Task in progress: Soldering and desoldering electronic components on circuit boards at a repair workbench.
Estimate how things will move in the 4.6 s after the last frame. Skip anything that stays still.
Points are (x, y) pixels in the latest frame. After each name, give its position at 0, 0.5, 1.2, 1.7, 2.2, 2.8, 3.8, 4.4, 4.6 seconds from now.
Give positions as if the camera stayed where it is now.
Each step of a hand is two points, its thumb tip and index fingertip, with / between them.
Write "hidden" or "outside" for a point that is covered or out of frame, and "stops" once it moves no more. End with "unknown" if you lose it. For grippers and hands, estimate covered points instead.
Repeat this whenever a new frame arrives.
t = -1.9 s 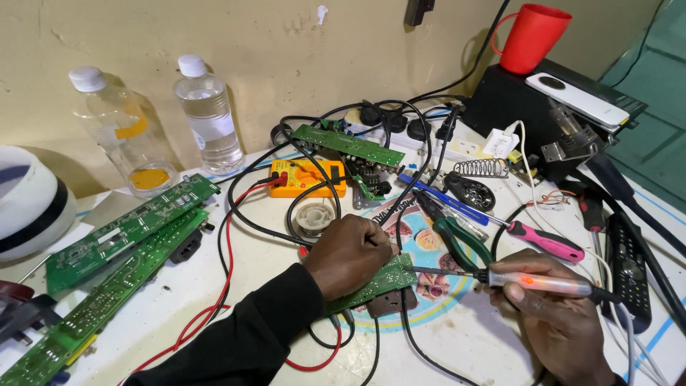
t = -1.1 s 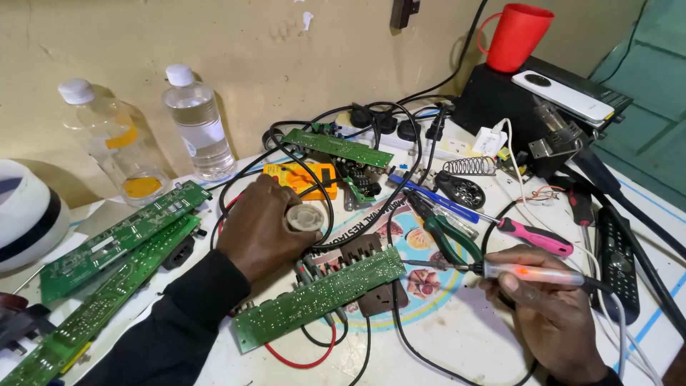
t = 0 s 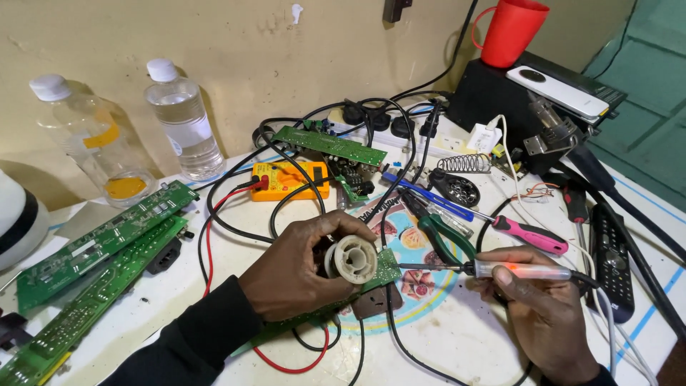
solder wire spool: (352, 259) (351, 266) (350, 268) (352, 268) (352, 265) (352, 265) (353, 265) (321, 237) (321, 237)
long green circuit board: (383, 270) (383, 270) (383, 270) (383, 270) (383, 270) (383, 270) (383, 270) (383, 270) (368, 274)
left hand: (361, 283)/(373, 244) (350, 290)/(372, 251) (352, 292)/(372, 254) (352, 291)/(373, 254) (353, 290)/(372, 251) (356, 289)/(373, 251) (358, 288)/(372, 249) (343, 263)/(355, 204) (369, 287)/(375, 244)

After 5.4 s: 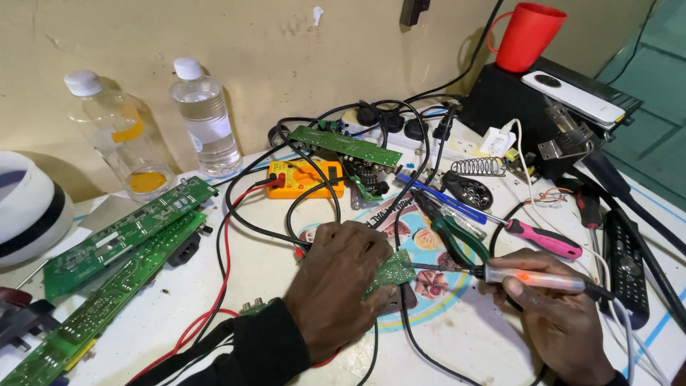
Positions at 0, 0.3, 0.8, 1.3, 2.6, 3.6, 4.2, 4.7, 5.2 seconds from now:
long green circuit board: (391, 273) (400, 270) (401, 274) (389, 278) (354, 296) (354, 296) (354, 296) (386, 280) (387, 279)
clear-handled tester screwdriver: (467, 225) (467, 225) (467, 225) (467, 225) (467, 225) hidden (354, 184) (353, 211) (343, 214)
left hand: (394, 293)/(389, 256) (386, 283)/(389, 257) (395, 294)/(392, 257) (392, 292)/(390, 261) (459, 215)/(464, 221) (425, 228)/(435, 236) (381, 202)/(366, 187) (375, 229)/(334, 196) (369, 227)/(346, 223)
right hand: (514, 283)/(499, 261) (514, 283)/(500, 261) (520, 288)/(506, 264) (518, 289)/(505, 264) (508, 287)/(491, 269) (504, 286)/(488, 272) (505, 291)/(490, 272) (509, 288)/(494, 267) (515, 287)/(500, 263)

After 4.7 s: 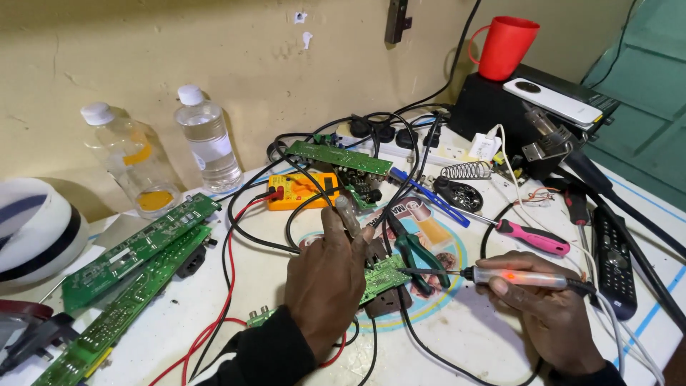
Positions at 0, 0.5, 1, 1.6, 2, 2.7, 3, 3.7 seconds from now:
long green circuit board: (381, 279) (381, 278) (390, 271) (390, 275) (386, 276) (394, 274) (389, 277) (389, 279)
left hand: (368, 232)/(330, 203) (362, 230)/(341, 228) (374, 235)/(333, 214) (374, 236)/(343, 224) (370, 229)/(339, 214) (381, 256)/(383, 269) (395, 283)/(380, 258) (399, 290)/(391, 258)
right hand: (497, 282)/(483, 263) (503, 281)/(489, 260) (506, 282)/(492, 261) (507, 280)/(493, 261) (503, 284)/(491, 263) (496, 286)/(484, 265) (498, 286)/(484, 268) (509, 289)/(499, 265)

